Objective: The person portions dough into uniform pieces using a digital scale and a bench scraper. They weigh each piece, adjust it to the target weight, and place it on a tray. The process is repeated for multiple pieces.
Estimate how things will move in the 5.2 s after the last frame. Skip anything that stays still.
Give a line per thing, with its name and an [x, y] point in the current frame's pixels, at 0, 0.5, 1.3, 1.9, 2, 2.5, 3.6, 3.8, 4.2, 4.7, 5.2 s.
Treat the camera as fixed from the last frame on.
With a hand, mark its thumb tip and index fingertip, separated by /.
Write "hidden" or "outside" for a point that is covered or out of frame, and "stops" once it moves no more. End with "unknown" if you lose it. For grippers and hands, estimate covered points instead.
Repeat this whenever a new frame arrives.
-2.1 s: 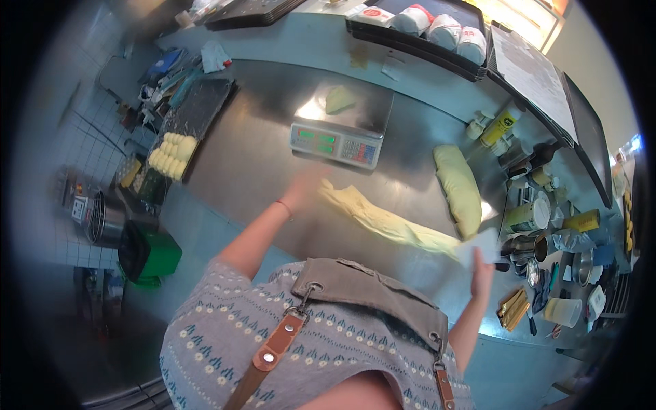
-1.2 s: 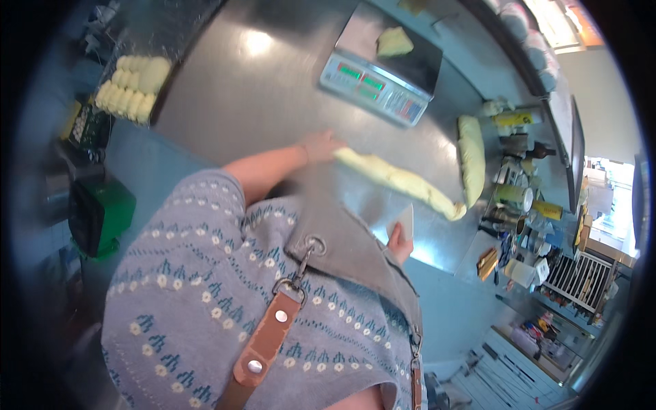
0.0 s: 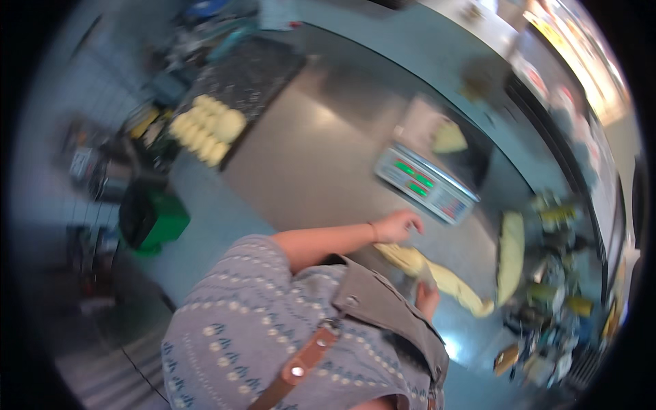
white plastic bench scraper: [425, 277] [415, 294] hidden hidden hidden [425, 299] [406, 292] [406, 295] [407, 289] [410, 291] [427, 311]
left hand: [405, 234]/[417, 233] [396, 245]/[401, 238] outside outside outside [376, 246]/[386, 237] unknown
right hand: [421, 284]/[427, 277] [409, 298]/[415, 295] [396, 302]/[403, 303] [400, 295]/[407, 296] [401, 299]/[407, 300] [424, 313]/[427, 309] [407, 304]/[411, 297] [406, 306]/[411, 297] [409, 302]/[413, 294] [407, 303]/[415, 295] [430, 319]/[431, 312]

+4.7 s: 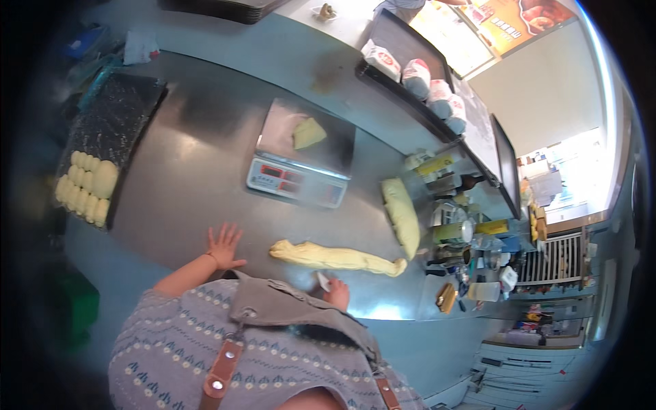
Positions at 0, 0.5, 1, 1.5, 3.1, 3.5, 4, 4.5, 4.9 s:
white plastic bench scraper: [324, 281] [349, 291] [306, 253] [306, 248] [309, 253] [289, 239] [289, 246] [303, 245] [297, 243]
long thin dough strip: [338, 258] [338, 258] [346, 257] [348, 259] [357, 254] stops
dough piece: [309, 133] [309, 133] [309, 133] [309, 133] [284, 240] [279, 230] [299, 132] stops
dough piece: hidden hidden hidden hidden [331, 156] [331, 156] [338, 157] [279, 234] [277, 230]
left hand: [244, 263]/[238, 229] [253, 261]/[249, 229] [288, 272]/[298, 245] [294, 260]/[300, 246] [285, 240]/[287, 220] [280, 233]/[282, 217] [331, 167]/[337, 147] [272, 246]/[280, 225] [267, 245]/[275, 233]
right hand: [327, 291]/[330, 282] [354, 297]/[352, 291] [307, 261]/[311, 261] [304, 257]/[307, 256] [312, 261]/[317, 259] [290, 246]/[292, 245] [290, 246]/[295, 252] [303, 247]/[306, 246] [281, 239]/[282, 239]

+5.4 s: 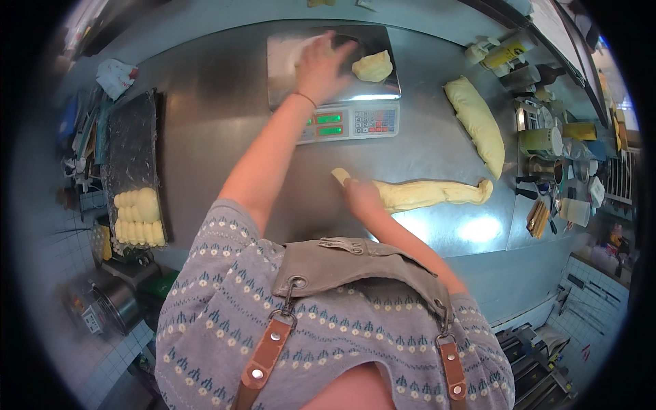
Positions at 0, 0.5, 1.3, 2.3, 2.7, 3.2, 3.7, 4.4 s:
white plastic bench scraper: [353, 185] [345, 184] [371, 196] [383, 180] [378, 199] [346, 197] [372, 193] [404, 206]
dough piece: [315, 51] [277, 118] [326, 56] [322, 60] [326, 55] [299, 162] [290, 93] [315, 71]
dough piece: [372, 67] [372, 67] [372, 67] [353, 104] [369, 56] [369, 56] [369, 56] [226, 53]
left hand: [342, 78]/[351, 50] [260, 113]/[270, 107] [327, 63]/[321, 34] [354, 125]/[336, 89] [324, 60]/[322, 40] [296, 160]/[294, 148] [297, 112]/[272, 77] [236, 57]/[216, 46]
right hand: [349, 192]/[350, 189] [345, 184]/[348, 185] [374, 212]/[380, 210] [385, 180]/[380, 176] [379, 200]/[378, 194] [348, 198]/[351, 194] [371, 197]/[371, 189] [403, 218]/[407, 212]

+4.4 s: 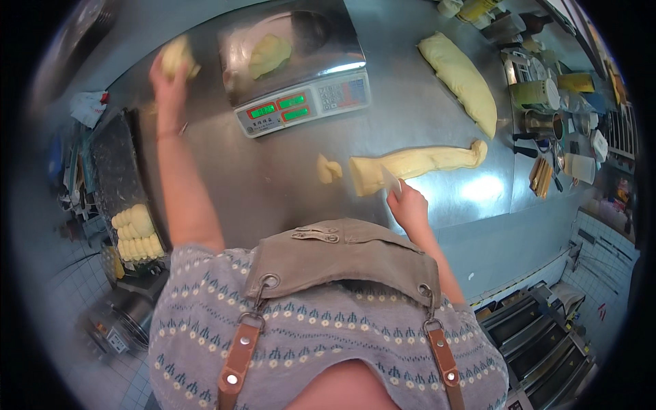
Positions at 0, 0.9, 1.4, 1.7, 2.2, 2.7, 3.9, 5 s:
white plastic bench scraper: [391, 180] [395, 168] [397, 179] [369, 171] [318, 171] [355, 181] [374, 175] [418, 152]
long thin dough strip: [418, 162] [418, 162] [418, 162] [418, 162] [418, 162] [418, 162] [418, 162] [448, 158]
dough piece: [270, 55] [270, 55] [279, 47] [291, 132] [302, 186] [252, 49] [245, 47] [170, 111]
dough piece: [177, 58] [174, 141] stops
dough piece: hidden [367, 158] [311, 41] stops
left hand: [185, 61]/[166, 55] [367, 152]/[369, 133] [283, 51]/[277, 36] [297, 140]/[295, 115] [303, 198]/[307, 181] [321, 63]/[313, 26] [274, 63]/[269, 36] [400, 178]/[407, 155]
right hand: [391, 193]/[396, 186] [395, 166]/[393, 161] [394, 186]/[399, 178] [374, 185]/[379, 184] [325, 179]/[328, 176] [352, 183]/[357, 179] [373, 177]/[375, 168] [416, 162]/[419, 163]

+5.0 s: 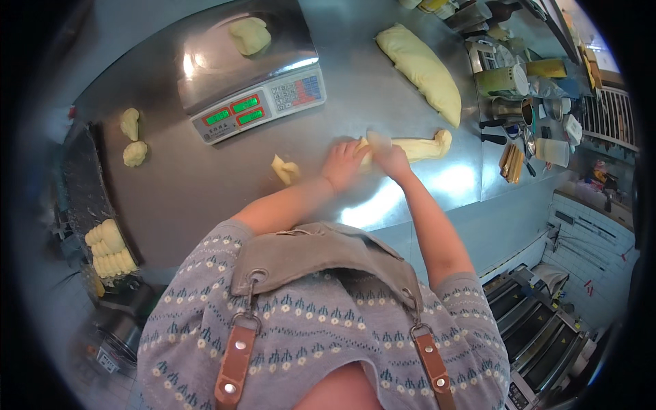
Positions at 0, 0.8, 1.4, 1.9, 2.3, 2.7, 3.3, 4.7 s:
white plastic bench scraper: [378, 145] [353, 179] [378, 174] [395, 153] [417, 147] [366, 160] [344, 173] [319, 183]
dough piece: [249, 36] [249, 36] [251, 35] [134, 73] [153, 86] stops
dough piece: hidden [328, 173] [204, 63] [204, 63] [204, 63] [204, 63] [205, 62] [207, 45]
dough piece: hidden hidden hidden hidden hidden [353, 149] [270, 29] [270, 29]
left hand: [361, 173]/[367, 149] [327, 177]/[326, 151] [255, 50]/[254, 21] [124, 75]/[130, 64] [341, 142]/[339, 121] [364, 159]/[353, 136] [216, 57]/[200, 43] [228, 82]/[225, 49]
right hand: [377, 155]/[381, 156] [349, 180]/[344, 168] [380, 185]/[381, 183] [396, 160]/[402, 164] [411, 156]/[417, 155] [360, 160]/[357, 149] [338, 178]/[342, 174] [315, 186]/[322, 182]

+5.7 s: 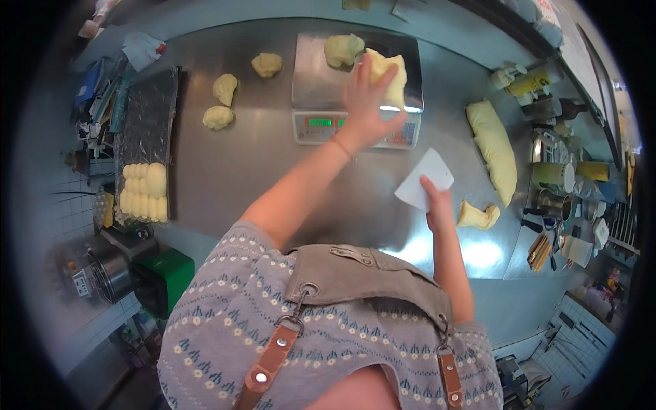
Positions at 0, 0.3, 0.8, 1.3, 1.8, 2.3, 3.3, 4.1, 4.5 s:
white plastic bench scraper: [424, 179] [426, 212] [404, 212] [433, 249] [483, 211] [446, 200] [456, 235] [493, 206] hidden
dough piece: [343, 49] [346, 49] [265, 107] [259, 114] stops
dough piece: hidden hidden hidden hidden hidden [450, 207] [334, 67] [422, 101] [477, 200]
left hand: [403, 115]/[394, 68] [358, 61]/[352, 39] [263, 105]/[255, 98] [289, 180]/[281, 166] [430, 221]/[430, 203] [460, 218]/[445, 195] [346, 65]/[311, 34] [413, 90]/[422, 89] [478, 215]/[483, 195]
right hand: [424, 178]/[426, 167] [423, 212]/[426, 210] [400, 217]/[406, 216] [436, 260]/[439, 257] [487, 220]/[489, 214] [449, 209]/[450, 205] [456, 240]/[458, 235] [489, 215]/[490, 216] [476, 208]/[477, 212]

